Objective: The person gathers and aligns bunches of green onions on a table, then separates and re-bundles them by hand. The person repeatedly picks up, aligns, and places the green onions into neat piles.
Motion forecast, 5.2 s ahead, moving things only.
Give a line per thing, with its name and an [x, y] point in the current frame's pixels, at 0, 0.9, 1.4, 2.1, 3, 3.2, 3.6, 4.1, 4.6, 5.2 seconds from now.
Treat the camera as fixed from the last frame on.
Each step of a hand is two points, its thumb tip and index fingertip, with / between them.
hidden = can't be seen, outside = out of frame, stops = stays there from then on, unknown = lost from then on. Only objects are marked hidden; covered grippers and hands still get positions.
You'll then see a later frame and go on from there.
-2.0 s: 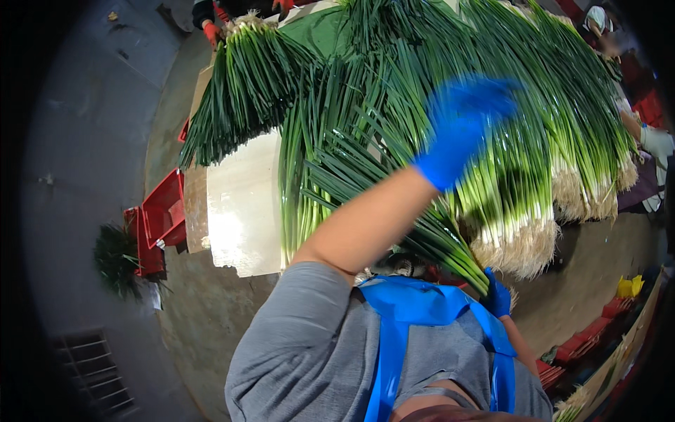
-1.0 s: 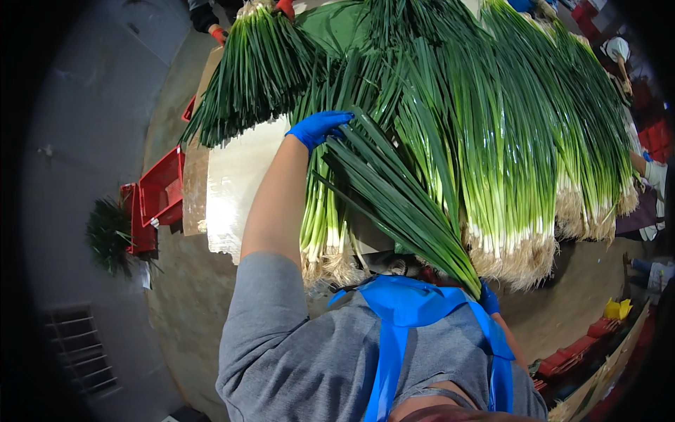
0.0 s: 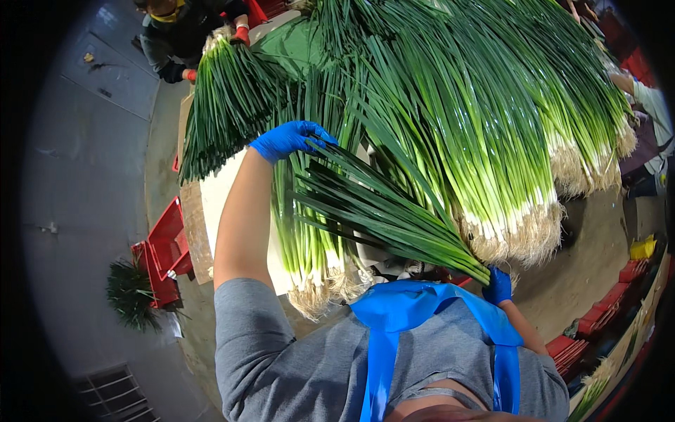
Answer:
bunch of green onions: [395, 216] [399, 219] [397, 219] [395, 219] [399, 219] [390, 203] [419, 220] [368, 119] [321, 177] [321, 189]
pile of green onions: [304, 190] [304, 190] [304, 190] [304, 190] [304, 190] [304, 190] [304, 190] [304, 190] [304, 190] [282, 212]
left hand: [322, 147]/[330, 141] [328, 138]/[332, 129] [326, 155]/[328, 149] [331, 146]/[336, 145] [326, 117]/[330, 97] [459, 272]/[455, 253] [427, 252]/[454, 247] [340, 138]/[376, 126] [332, 229]/[323, 214] [304, 221]/[267, 208]
right hand: [485, 285]/[487, 273] [485, 284]/[485, 271] [485, 284]/[485, 272] [486, 284]/[486, 274] [486, 283]/[485, 272] [491, 287]/[490, 269] [520, 299]/[516, 276] [450, 264]/[457, 225] [336, 241]/[337, 234] [329, 204]/[357, 177]

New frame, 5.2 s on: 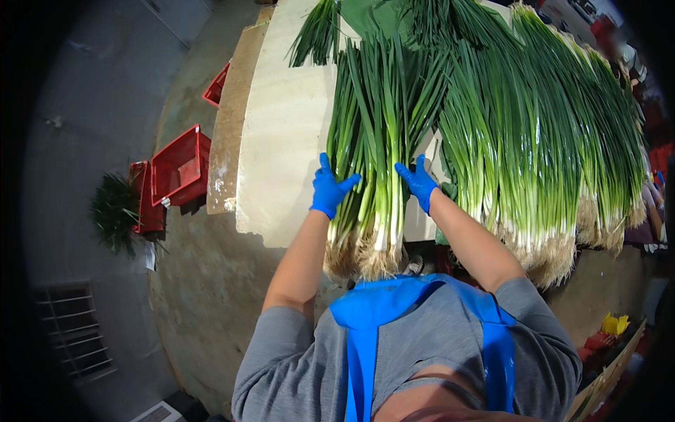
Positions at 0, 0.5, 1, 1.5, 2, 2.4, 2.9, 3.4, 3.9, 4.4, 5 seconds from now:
bunch of green onions: [385, 153] [324, 148] [297, 144] [300, 143] hidden hidden hidden hidden hidden hidden hidden
pile of green onions: [356, 156] [299, 140] [265, 146] [285, 142] [296, 142] stops
bunch of green onions: hidden hidden hidden hidden [468, 150] [460, 141] [424, 131] [419, 144] [412, 142] [399, 135] [395, 139]
left hand: [356, 178]/[321, 153] [301, 201]/[284, 178] [287, 179]/[265, 159] [332, 188]/[328, 164] [435, 207]/[436, 192] [460, 188]/[448, 188] [417, 182]/[414, 179] [401, 187]/[409, 179] [400, 187]/[402, 185] [391, 187]/[389, 178] [394, 188]/[393, 182]
right hand: [392, 169]/[417, 156] [313, 191]/[340, 157] [308, 164]/[316, 158] [333, 207]/[326, 194] [463, 215]/[485, 191] [452, 199]/[458, 196] [415, 195]/[413, 187] [426, 196]/[422, 189] [417, 199]/[416, 197] [399, 199]/[396, 187] [399, 199]/[395, 190]

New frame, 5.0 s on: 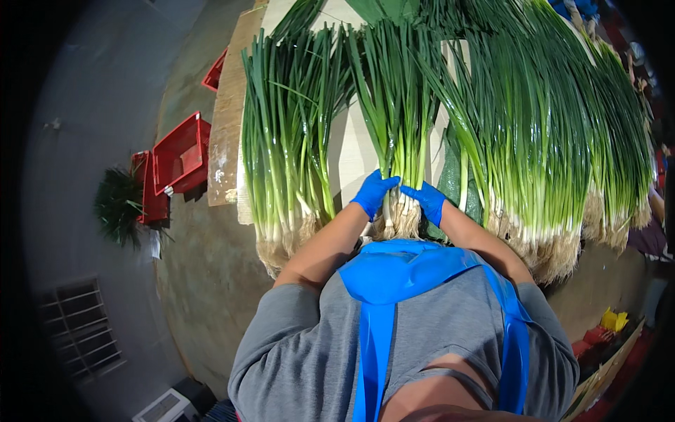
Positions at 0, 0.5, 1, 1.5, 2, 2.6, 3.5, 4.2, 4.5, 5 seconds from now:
bunch of green onions: [399, 127] [390, 132] [393, 133] [391, 132] [377, 137] [363, 133] [347, 130] hidden hidden hidden
left hand: [397, 177]/[397, 171] [349, 134]/[316, 108] [346, 91]/[348, 72] [391, 196]/[377, 193] [383, 200]/[375, 192] [368, 211]/[356, 197] [387, 165]/[389, 140] [435, 179]/[440, 177] [454, 174]/[458, 180] [457, 189]/[460, 190]
right hand: [402, 189]/[399, 179] [391, 199]/[388, 189] [396, 201]/[393, 191] [398, 201]/[390, 192] [384, 215]/[380, 209] [367, 192]/[365, 183] [467, 172]/[475, 161] [466, 184]/[480, 172] [457, 185]/[459, 179] [457, 168]/[457, 165]

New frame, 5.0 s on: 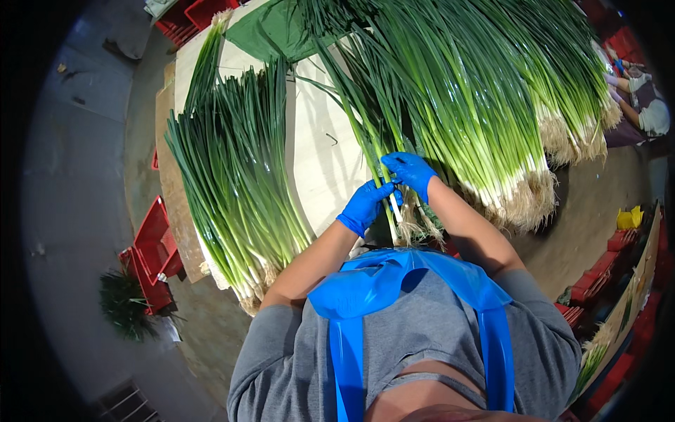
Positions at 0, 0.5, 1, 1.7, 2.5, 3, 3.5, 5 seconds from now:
green onion leaf: hidden [376, 186] [459, 259] hidden hidden hidden hidden hidden
green onion leaf: hidden hidden hidden hidden hidden [391, 170] [441, 245] hidden
left hand: [390, 184]/[397, 183] [368, 171]/[379, 176] [347, 160]/[357, 163] [378, 168]/[378, 172] [393, 192]/[396, 183] [384, 179]/[385, 182] [372, 176]/[382, 177] [382, 190]/[386, 185]
right hand: [384, 163]/[386, 160] [374, 203]/[382, 198] [473, 286]/[473, 286] [485, 261]/[490, 258] [401, 176]/[401, 176] [393, 185]/[395, 185] [463, 262]/[468, 263] [394, 205]/[389, 194]

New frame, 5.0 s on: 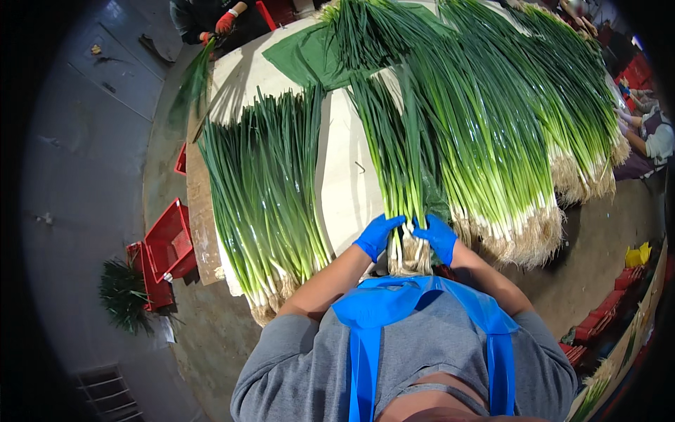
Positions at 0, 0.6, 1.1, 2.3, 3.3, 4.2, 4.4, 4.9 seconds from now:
bunch of green onions: [394, 169] [396, 173] [405, 173] [425, 201] [428, 210] [428, 208] [430, 210] [422, 205]
left hand: [403, 219]/[407, 215] [405, 223]/[414, 226] [404, 220]/[415, 225] [385, 178]/[397, 174] [348, 170]/[337, 155] [358, 164]/[358, 164] [334, 143]/[335, 145] [457, 210]/[460, 192]
right hand: [413, 234]/[409, 224] [405, 235]/[400, 230] [402, 240]/[399, 243] [468, 295]/[465, 285] [475, 286]/[470, 279] [469, 290]/[467, 283] [472, 294]/[470, 285] [468, 298]/[467, 287]

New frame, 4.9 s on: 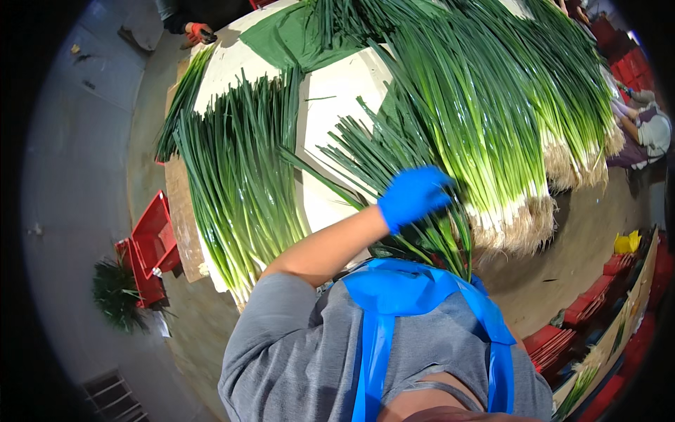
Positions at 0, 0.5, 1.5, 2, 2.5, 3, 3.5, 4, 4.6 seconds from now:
bunch of green onions: [406, 190] [411, 198] [409, 199] [409, 201] [408, 202] [407, 201] [410, 203] [437, 179] [417, 184]
left hand: [442, 200]/[446, 182] [351, 159]/[344, 156] [350, 171]/[346, 163] [337, 161]/[339, 158] [346, 180]/[343, 166] [344, 174]/[343, 170] [355, 139]/[355, 138] [360, 244]/[369, 228] [361, 158]/[395, 150]
right hand: [457, 285]/[455, 274] [458, 287]/[457, 275] [462, 288]/[463, 275] [463, 290]/[463, 276] [463, 289]/[463, 277] [466, 288]/[463, 278] [467, 286]/[463, 276] [471, 282]/[470, 275] [472, 283]/[471, 273]

